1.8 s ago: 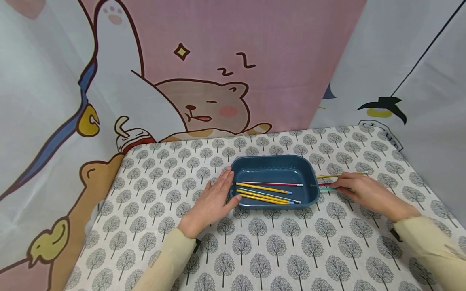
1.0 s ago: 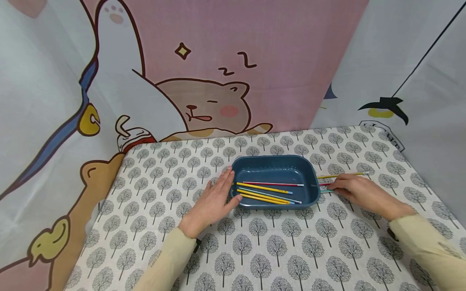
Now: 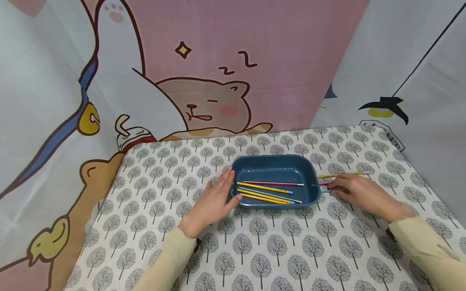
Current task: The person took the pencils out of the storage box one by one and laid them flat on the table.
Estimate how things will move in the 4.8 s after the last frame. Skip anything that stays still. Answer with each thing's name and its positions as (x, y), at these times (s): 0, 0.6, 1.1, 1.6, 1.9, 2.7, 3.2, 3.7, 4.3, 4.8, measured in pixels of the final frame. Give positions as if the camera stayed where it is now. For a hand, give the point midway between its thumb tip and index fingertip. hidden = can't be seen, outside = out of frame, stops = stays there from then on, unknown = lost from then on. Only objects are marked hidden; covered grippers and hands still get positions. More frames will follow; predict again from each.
red striped pencil: (273, 184) (273, 184) (273, 184) (273, 184) (273, 184) (274, 184) (275, 180) (282, 171) (310, 170) (335, 178)
right hand: (337, 191) (321, 172) (288, 173) (272, 179) (270, 183) (271, 188) (271, 183) (278, 173) (308, 171) (334, 180)

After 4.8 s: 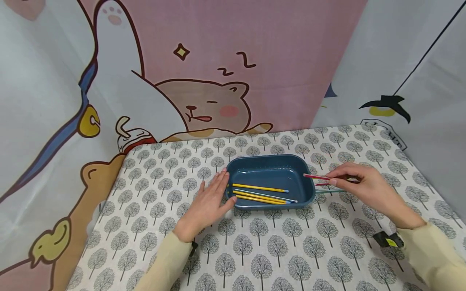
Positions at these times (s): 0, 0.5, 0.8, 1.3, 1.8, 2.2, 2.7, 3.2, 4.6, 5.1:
red striped pencil: (336, 179) (350, 188) (350, 191) (349, 194) stops
right hand: (334, 180) (348, 189) (350, 193) (348, 197) (346, 198) (345, 199) (345, 199) (345, 200) (344, 187) (321, 181)

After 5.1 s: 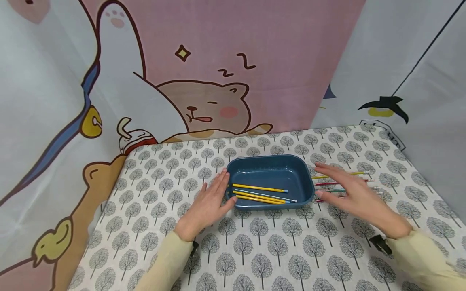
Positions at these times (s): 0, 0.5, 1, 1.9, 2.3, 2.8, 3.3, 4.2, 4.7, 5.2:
yellow pencil: (261, 188) (261, 188) (261, 188) (261, 188) (261, 188) (261, 188) (261, 188) (263, 185) (267, 179) (274, 174)
right hand: (320, 181) (290, 178) (268, 178) (255, 179) (253, 183) (255, 187) (257, 188) (260, 185) (264, 179) (272, 174)

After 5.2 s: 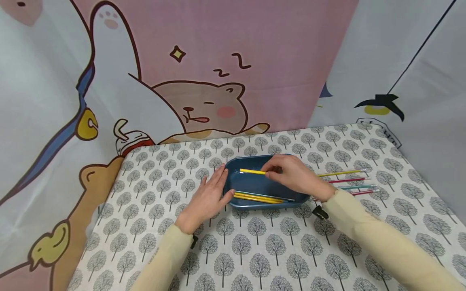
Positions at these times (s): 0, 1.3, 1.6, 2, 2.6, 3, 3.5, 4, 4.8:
yellow pencil: (270, 174) (309, 176) (318, 179) (328, 182) (340, 192) (343, 196) (345, 200) stops
right hand: (269, 174) (310, 177) (319, 181) (330, 184) (343, 195) (347, 198) (350, 202) (348, 204) (347, 205)

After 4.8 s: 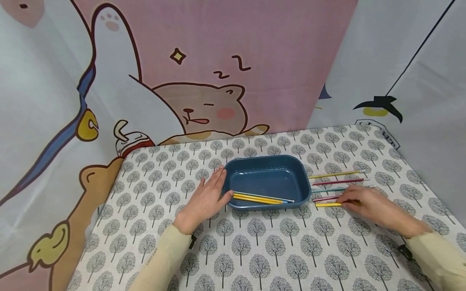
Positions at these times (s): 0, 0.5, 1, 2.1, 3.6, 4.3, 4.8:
right hand: (346, 206) (346, 206) (346, 206) (345, 203) (296, 180) (266, 179) (253, 181)

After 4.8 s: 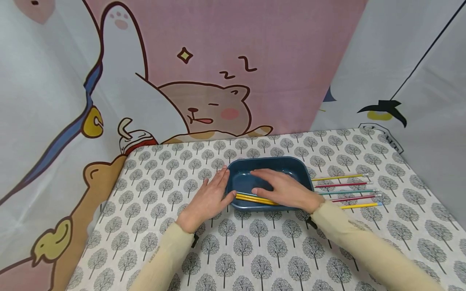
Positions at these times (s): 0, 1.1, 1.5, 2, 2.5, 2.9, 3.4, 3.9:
yellow pencil: (262, 199) (262, 199) (262, 199) (262, 199) (263, 198) (263, 197) (265, 192) (273, 185)
right hand: (256, 182) (253, 193) (256, 198) (257, 199) (259, 199) (260, 197) (264, 193) (271, 186)

